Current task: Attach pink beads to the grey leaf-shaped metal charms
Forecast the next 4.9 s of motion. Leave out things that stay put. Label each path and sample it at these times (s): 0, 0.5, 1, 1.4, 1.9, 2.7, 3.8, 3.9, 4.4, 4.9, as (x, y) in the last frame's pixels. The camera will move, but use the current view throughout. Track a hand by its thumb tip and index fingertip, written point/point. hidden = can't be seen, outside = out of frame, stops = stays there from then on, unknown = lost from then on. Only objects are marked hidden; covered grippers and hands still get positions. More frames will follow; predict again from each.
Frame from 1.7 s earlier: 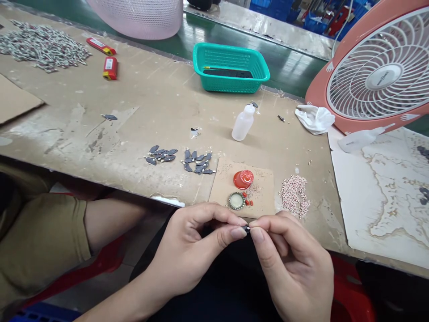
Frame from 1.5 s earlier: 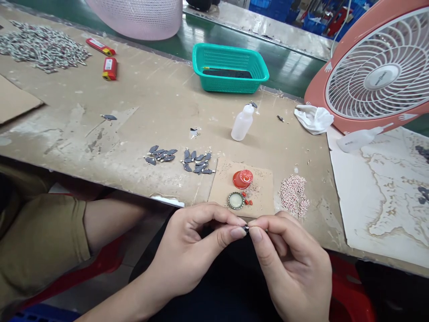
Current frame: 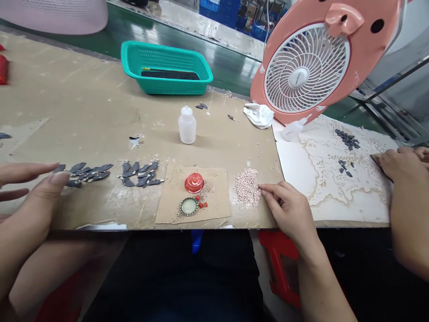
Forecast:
grey leaf-shaped metal charm: hidden hidden hidden hidden hidden hidden (142, 209) (142, 211) (182, 224) (201, 241)
small pink bead: hidden (260, 211) (205, 253) (192, 255) (189, 245) (199, 191) (219, 194) (220, 196) (223, 208) (188, 244)
right hand: (265, 191)/(258, 187) (263, 210)/(258, 210) (214, 260)/(200, 255) (207, 251)/(195, 245) (195, 243)/(191, 250) (203, 188)/(204, 193) (222, 193)/(224, 200) (223, 196)/(225, 203) (226, 210)/(224, 212) (198, 243)/(189, 244)

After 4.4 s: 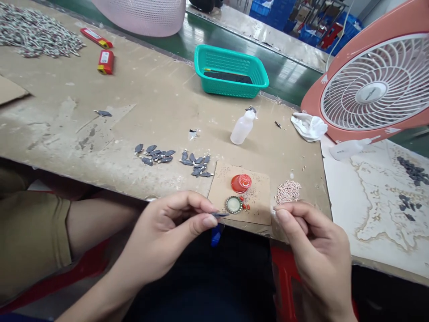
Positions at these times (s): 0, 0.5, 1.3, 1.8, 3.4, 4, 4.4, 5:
grey leaf-shaped metal charm: (221, 215) (240, 235) (240, 236) (240, 235) hidden (144, 146) stops
small pink bead: (274, 211) (250, 236) (251, 239) (248, 238) hidden hidden hidden hidden
small pink bead: hidden hidden hidden hidden hidden (320, 222) (276, 246) (254, 240)
left hand: (215, 215)/(215, 215) (243, 237)/(242, 240) (246, 238)/(247, 241) (246, 240)/(246, 248) unknown
right hand: (277, 214)/(274, 215) (258, 238)/(253, 237) (259, 241)/(254, 240) (256, 241)/(249, 244) (306, 207)/(300, 207) (326, 223)/(313, 222) (275, 251)/(279, 244) (257, 239)/(253, 243)

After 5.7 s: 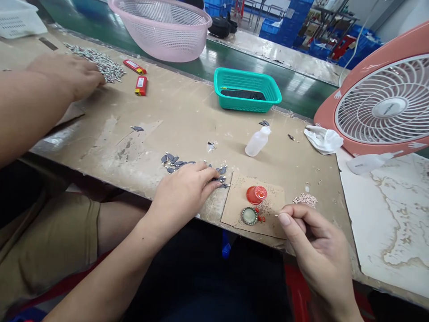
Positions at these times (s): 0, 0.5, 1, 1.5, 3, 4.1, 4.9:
grey leaf-shaped metal charm: hidden (211, 185) (211, 190) (216, 197) (305, 265) (290, 265) (292, 264)
small pink bead: (277, 216) (270, 197) (263, 196) (278, 205) (292, 257) (282, 261) (284, 261)
left hand: (218, 182)/(217, 181) (211, 183)/(216, 177) (209, 193)/(213, 190) (211, 198)/(217, 195) (287, 264)/(306, 262) (275, 258)/(293, 269) (273, 260)/(294, 275)
right hand: (281, 215)/(280, 223) (275, 196)/(273, 203) (269, 197)/(268, 204) (281, 205)/(282, 212) (297, 259)/(294, 262) (287, 261)/(278, 262) (287, 266)/(282, 260)

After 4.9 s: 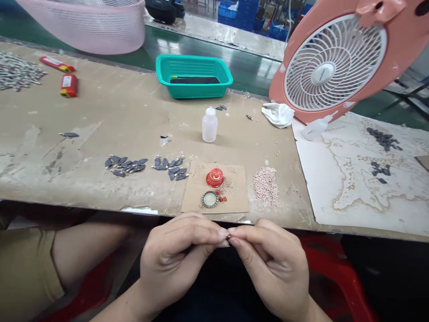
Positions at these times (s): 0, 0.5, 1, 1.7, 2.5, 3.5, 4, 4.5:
grey leaf-shaped metal charm: (228, 237) (167, 192) (119, 155) (119, 155) hidden hidden hidden hidden
grey leaf-shaped metal charm: hidden hidden hidden hidden hidden (162, 165) (156, 175) (158, 179)
small pink bead: hidden hidden (282, 188) (280, 214) (236, 223) (222, 182) (219, 180) (218, 181)
right hand: (233, 240)/(226, 236) (286, 193)/(281, 191) (286, 190)/(283, 192) (283, 216)/(279, 212) (242, 222)/(237, 222) (226, 181)/(227, 187) (223, 179)/(225, 186) (222, 179)/(224, 186)

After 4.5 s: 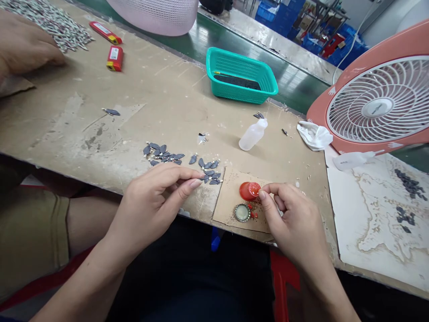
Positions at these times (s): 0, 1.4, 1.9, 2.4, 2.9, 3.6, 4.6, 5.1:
grey leaf-shaped metal charm: (202, 179) (255, 233) (271, 256) (273, 258) (268, 252) (267, 256) (271, 248) (194, 163)
small pink bead: (257, 193) (291, 233) (279, 259) (276, 257) (270, 251) (270, 258) (272, 255) hidden
left hand: (196, 181)/(201, 179) (249, 231)/(252, 234) (269, 253)/(271, 259) (270, 254)/(274, 262) (268, 253)/(266, 262) (264, 253)/(266, 267) (253, 247)/(280, 260) (183, 180)/(189, 168)
right hand: (263, 193)/(262, 200) (295, 233)/(288, 235) (287, 256)/(280, 264) (282, 259)/(278, 264) (278, 254)/(271, 260) (280, 262)/(275, 269) (308, 228)/(304, 221) (312, 224)/(307, 221)

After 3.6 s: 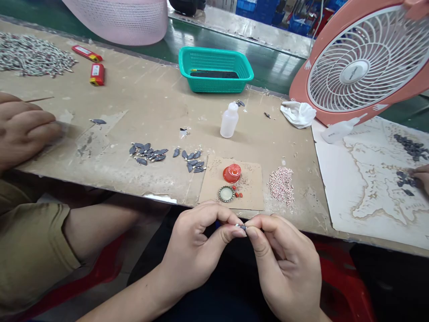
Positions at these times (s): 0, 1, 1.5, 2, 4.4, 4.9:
grey leaf-shaped metal charm: (241, 227) (239, 217) (167, 153) hidden hidden hidden
small pink bead: hidden hidden (294, 195) (305, 201) hidden hidden
left hand: (240, 225)/(240, 236) (227, 221)/(240, 223) (163, 171)/(160, 157) (223, 184)/(228, 180) outside outside
right hand: (253, 230)/(247, 236) (294, 203)/(293, 198) (297, 198)/(295, 197) (307, 208)/(305, 203) unknown

